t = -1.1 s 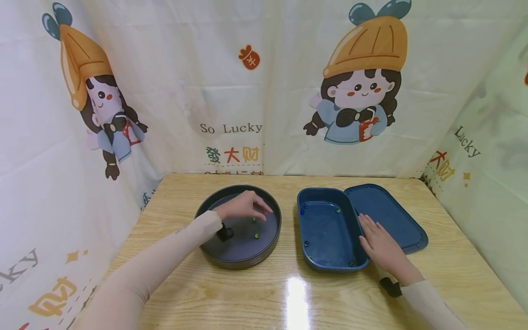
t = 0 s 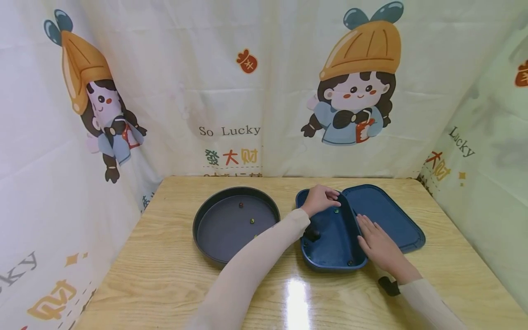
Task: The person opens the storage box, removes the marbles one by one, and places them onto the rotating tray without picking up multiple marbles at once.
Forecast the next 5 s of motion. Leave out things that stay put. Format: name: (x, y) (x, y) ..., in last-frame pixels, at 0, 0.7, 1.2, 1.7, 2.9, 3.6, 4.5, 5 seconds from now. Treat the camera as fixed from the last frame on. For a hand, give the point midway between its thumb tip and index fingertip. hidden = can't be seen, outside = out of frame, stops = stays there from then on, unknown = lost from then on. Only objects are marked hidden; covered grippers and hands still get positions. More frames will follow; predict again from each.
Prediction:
teal-green glass marble: (337, 211) (337, 211) (337, 211) (336, 211) (338, 205) (307, 216) (244, 208) (234, 215)
left hand: (342, 201) (342, 208) (338, 210) (338, 213) (342, 208) (309, 220) (243, 211) (232, 217)

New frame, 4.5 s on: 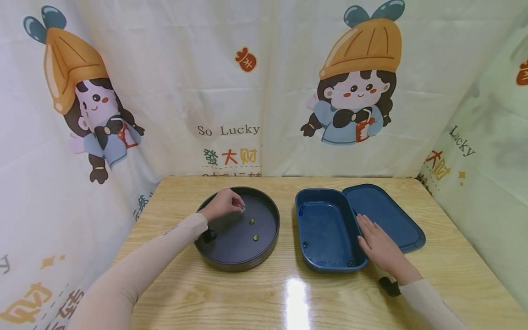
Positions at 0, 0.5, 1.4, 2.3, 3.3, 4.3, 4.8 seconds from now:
teal-green glass marble: (243, 208) (233, 215) stops
left hand: (243, 212) (232, 217) (233, 211) (316, 208) (353, 240) (353, 265) (351, 266)

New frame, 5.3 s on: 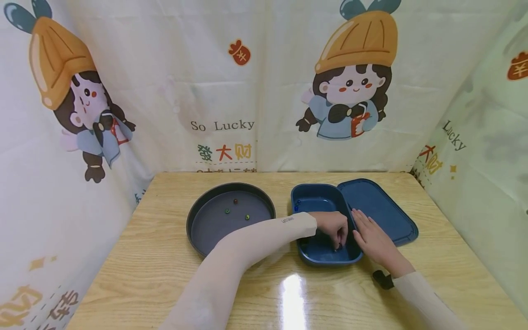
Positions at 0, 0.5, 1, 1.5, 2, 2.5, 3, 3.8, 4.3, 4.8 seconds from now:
dark brown glass marble: (336, 249) (338, 231) (299, 216) (252, 219) (232, 229) (228, 233) (228, 232) (210, 204) stops
left hand: (343, 250) (341, 235) (301, 220) (252, 221) (231, 232) (227, 235) (227, 234) (206, 199) (191, 200) (190, 205)

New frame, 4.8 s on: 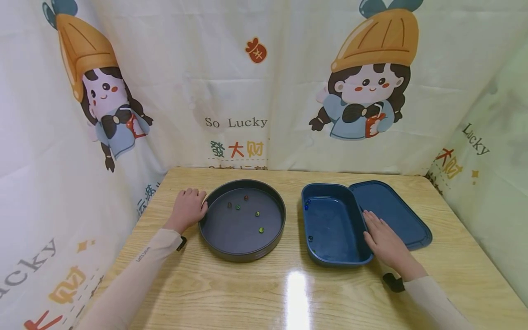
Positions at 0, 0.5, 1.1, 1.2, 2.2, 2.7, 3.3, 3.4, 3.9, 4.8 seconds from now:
clear dark glass marble: (310, 238) (310, 238) (310, 238) (310, 238) (310, 238) (311, 238) (311, 229) (312, 223) (282, 199) (226, 219)
right hand: (366, 225) (365, 223) (344, 194) (336, 194) (312, 237) (311, 241) (312, 231) (312, 225) (280, 202) (224, 221)

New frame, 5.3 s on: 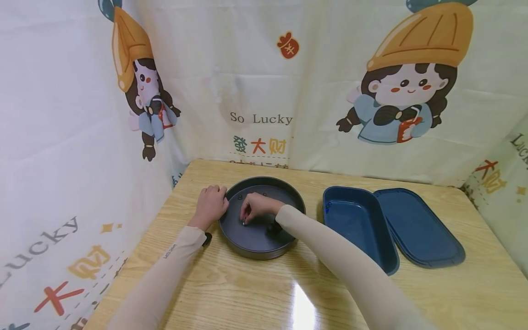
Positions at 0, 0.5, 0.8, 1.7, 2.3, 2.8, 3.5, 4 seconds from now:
right hand: (242, 224) (242, 225) (248, 210) (333, 203) (333, 214) (332, 214) (329, 217) (329, 220)

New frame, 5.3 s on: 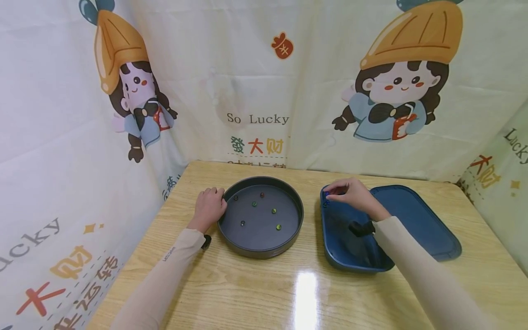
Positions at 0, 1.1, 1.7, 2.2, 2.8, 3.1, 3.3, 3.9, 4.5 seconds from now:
blue glass marble: (326, 194) (259, 199) (254, 213) (256, 218) stops
right hand: (325, 196) (258, 202) (252, 216) (256, 221) (257, 212) (273, 199) (291, 191) (328, 194) (332, 207)

